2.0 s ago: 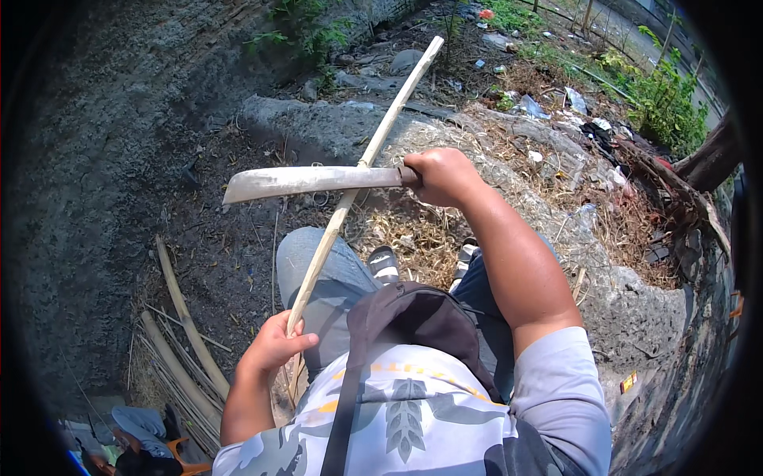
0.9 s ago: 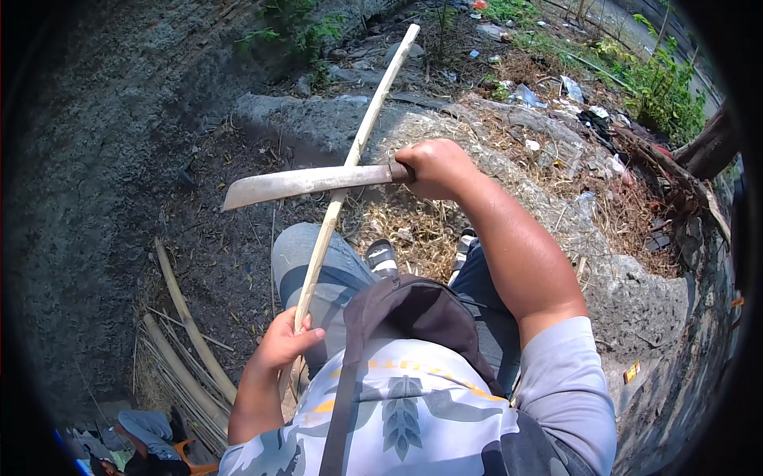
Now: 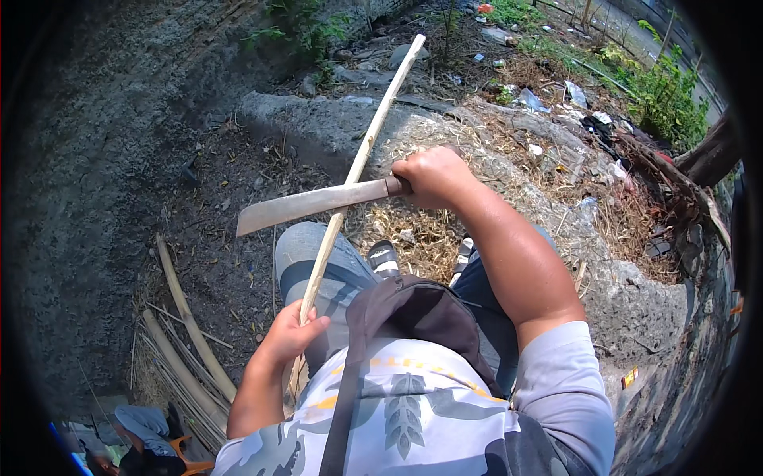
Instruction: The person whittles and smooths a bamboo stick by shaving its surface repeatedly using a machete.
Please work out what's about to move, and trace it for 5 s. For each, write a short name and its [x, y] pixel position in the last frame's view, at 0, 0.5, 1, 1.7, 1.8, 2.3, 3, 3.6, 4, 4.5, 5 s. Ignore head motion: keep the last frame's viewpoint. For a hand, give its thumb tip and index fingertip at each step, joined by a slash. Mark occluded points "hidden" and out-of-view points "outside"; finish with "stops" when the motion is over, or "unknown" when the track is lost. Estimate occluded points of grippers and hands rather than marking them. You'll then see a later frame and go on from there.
pale bamboo stick: [347, 193] [346, 199] [341, 191] [336, 186] [341, 187] [342, 194] [347, 190] [353, 197] [358, 179] [373, 186] [370, 187]
machete with wooden handle: [334, 198] [368, 134] [353, 167] [331, 205] [350, 148] [349, 150] [347, 154] [488, 69] [493, 66] [493, 66] [503, 61]
left hand: [329, 322]/[311, 320] [322, 328]/[305, 326] [315, 323]/[296, 322] [314, 319]/[296, 320] [312, 324]/[294, 324] [317, 324]/[301, 325] [317, 323]/[300, 322] [301, 337]/[283, 338] [305, 325]/[287, 328] [302, 315]/[301, 327] [302, 314]/[306, 329]
right hand: [411, 189]/[411, 180] [437, 166]/[439, 159] [429, 177]/[430, 167] [412, 188]/[412, 179] [427, 172]/[428, 164] [418, 175]/[422, 166] [425, 171]/[426, 162] [472, 122]/[482, 130] [472, 118]/[479, 127] [468, 111]/[476, 122] [472, 107]/[480, 119]

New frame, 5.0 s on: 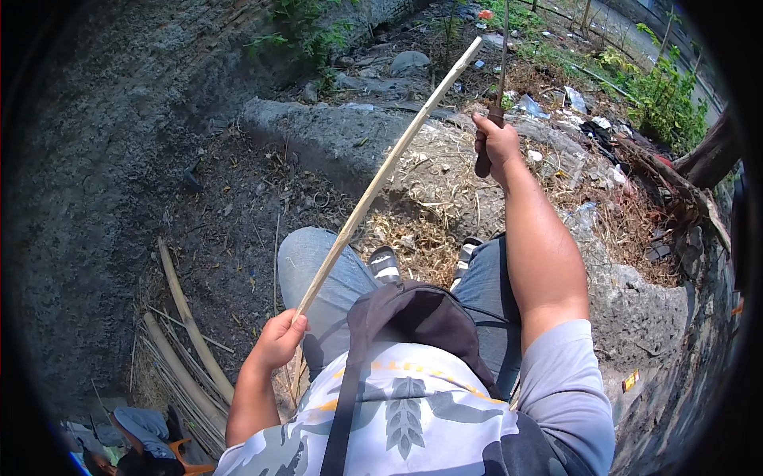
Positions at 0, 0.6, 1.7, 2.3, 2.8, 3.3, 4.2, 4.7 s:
pale bamboo stick: [371, 193] [383, 198] [339, 176] [348, 172] [355, 173] [361, 182] [333, 186] [355, 189]
machete with wooden handle: [502, 69] [469, 69] [398, 81] [335, 183] [328, 201] [335, 190] [415, 93] [343, 170]
left hand: [303, 317]/[307, 332] [317, 316]/[312, 330] [296, 303]/[285, 315] [302, 267]/[294, 286] [313, 259]/[303, 277] [320, 260]/[312, 277] [293, 284]/[289, 303] [310, 277]/[306, 289]
right hand: [471, 114]/[479, 126] [438, 120]/[438, 127] [425, 144]/[442, 144] [417, 197]/[413, 186] [405, 202]/[406, 190] [417, 199]/[410, 190] [444, 158]/[448, 156] [419, 190]/[414, 181]

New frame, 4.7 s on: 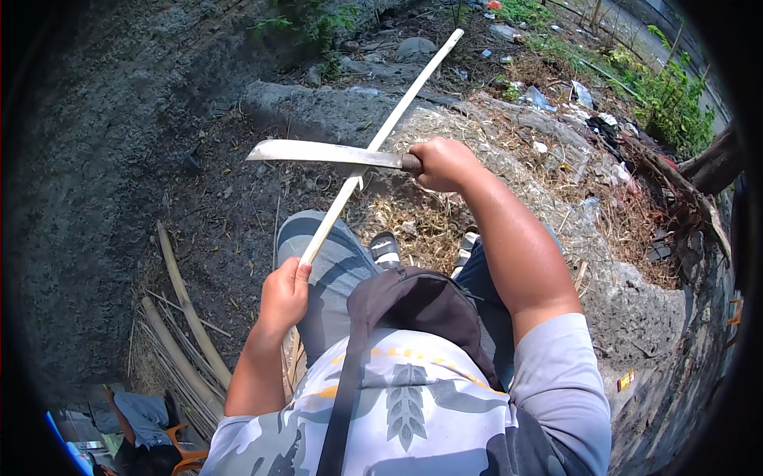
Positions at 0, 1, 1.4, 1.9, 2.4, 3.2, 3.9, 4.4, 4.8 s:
pale bamboo stick: [358, 173] [360, 174] [352, 176] [348, 168] [356, 174] [348, 172] [338, 174] [339, 191] [341, 178]
machete with wooden handle: [346, 154] [326, 204] [349, 161] [384, 104] [327, 207] [335, 192] [337, 159] [387, 109] [339, 178]
left hand: [309, 261]/[306, 273] [311, 273]/[314, 283] [303, 288]/[306, 293] [298, 281]/[300, 292] [300, 283]/[301, 291] [285, 287]/[286, 293] [283, 290]/[283, 296] [277, 300]/[278, 305] [286, 277]/[287, 287]
right hand: [423, 176]/[419, 167] [407, 193]/[404, 183] [427, 171]/[425, 164] [441, 149]/[441, 140] [405, 191]/[400, 183] [416, 180]/[415, 171] [412, 191]/[409, 176] [450, 149]/[451, 141] [417, 192]/[417, 180]

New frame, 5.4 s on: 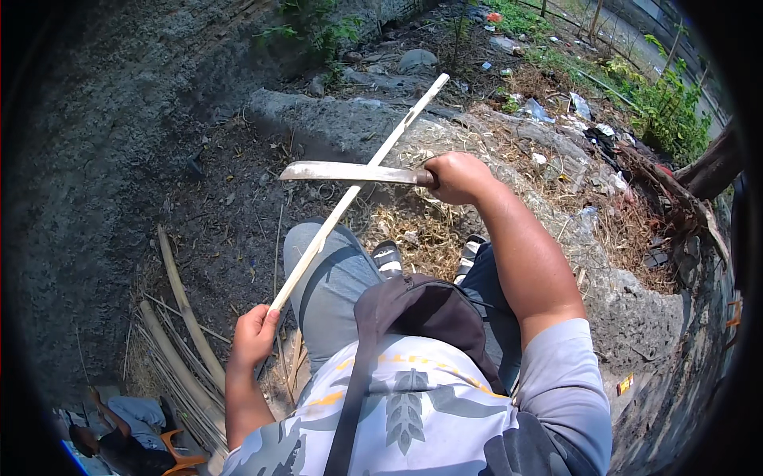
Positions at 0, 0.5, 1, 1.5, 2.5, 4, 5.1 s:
pale bamboo stick: [334, 217] [323, 208] [323, 193] [336, 154] [369, 162] [357, 158] [360, 159]
machete with wooden handle: [365, 173] [442, 96] [348, 197] [357, 148] [355, 159] [376, 127] [326, 222]
left hand: [275, 310]/[274, 321] [261, 312]/[260, 323] [272, 298]/[273, 308] [301, 257]/[302, 266] [334, 260]/[335, 268] [307, 276]/[307, 285] [322, 269]/[324, 276]
right hand: [438, 189]/[434, 181] [478, 156]/[483, 150] [421, 192]/[426, 184] [430, 177]/[438, 166] [436, 179]/[433, 168] [453, 159]/[450, 151] [402, 210]/[403, 198]

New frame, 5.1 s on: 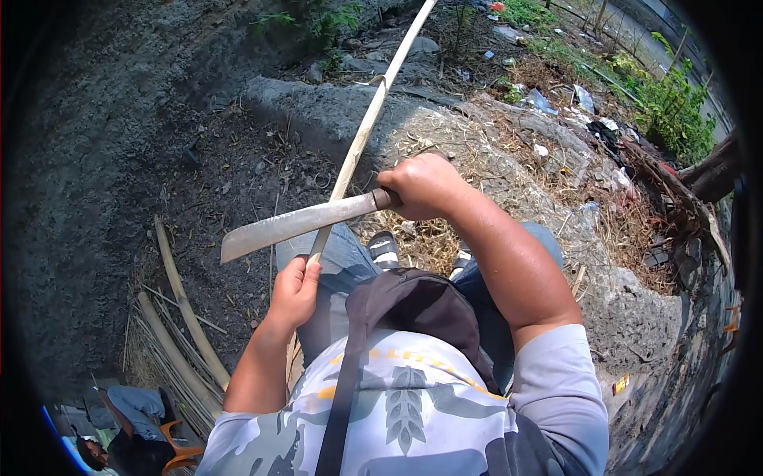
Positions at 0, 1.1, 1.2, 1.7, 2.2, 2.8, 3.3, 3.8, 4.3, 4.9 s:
pale bamboo stick: [355, 150] [353, 151] [347, 145] [330, 132] [354, 146] [343, 170] [358, 164] [364, 152] stops
machete with wooden handle: [320, 215] [336, 202] [337, 207] [332, 192] [436, 56] [384, 109] [339, 207] [328, 213] [346, 153] [341, 153]
left hand: [316, 263]/[317, 271] [312, 259]/[316, 264] [307, 258]/[311, 265] [292, 254]/[296, 263] [301, 275]/[304, 280] [299, 284]/[302, 286] [308, 275]/[310, 278] [316, 260]/[319, 264] [318, 265]/[322, 268] [311, 270]/[315, 271]
right hand: [398, 203]/[399, 192] [411, 203]/[418, 186] [411, 204]/[418, 185] [407, 190]/[425, 171] [451, 126]/[468, 130] [445, 147]/[452, 143] [420, 189]/[421, 179] [409, 195]/[412, 183] [424, 169]/[431, 162] [424, 174]/[424, 160]

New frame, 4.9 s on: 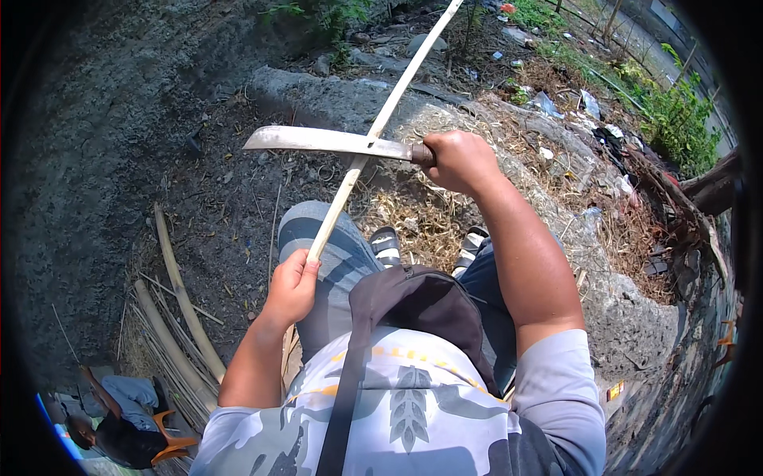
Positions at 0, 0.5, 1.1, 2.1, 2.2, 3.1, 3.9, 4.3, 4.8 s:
pale bamboo stick: [370, 143] [373, 143] [369, 163] [359, 153] [359, 167] [371, 167] [355, 163] stops
machete with wooden handle: [349, 143] [325, 186] [361, 136] [335, 182] [357, 139] [395, 103] [383, 111] [351, 170] [359, 140]
left hand: [314, 260]/[318, 262] [319, 256]/[322, 257] [310, 276]/[314, 278] [306, 271]/[310, 272] [305, 274]/[308, 275] [300, 278]/[306, 277] [288, 279]/[289, 281] [289, 275]/[289, 282] [282, 279]/[281, 284]
right hand: [433, 169]/[433, 155] [415, 183]/[412, 171] [438, 165]/[440, 157] [420, 177]/[420, 166] [437, 162]/[440, 152] [458, 148]/[460, 142] [450, 151]/[452, 144] [438, 167]/[439, 156] [436, 164]/[440, 154]

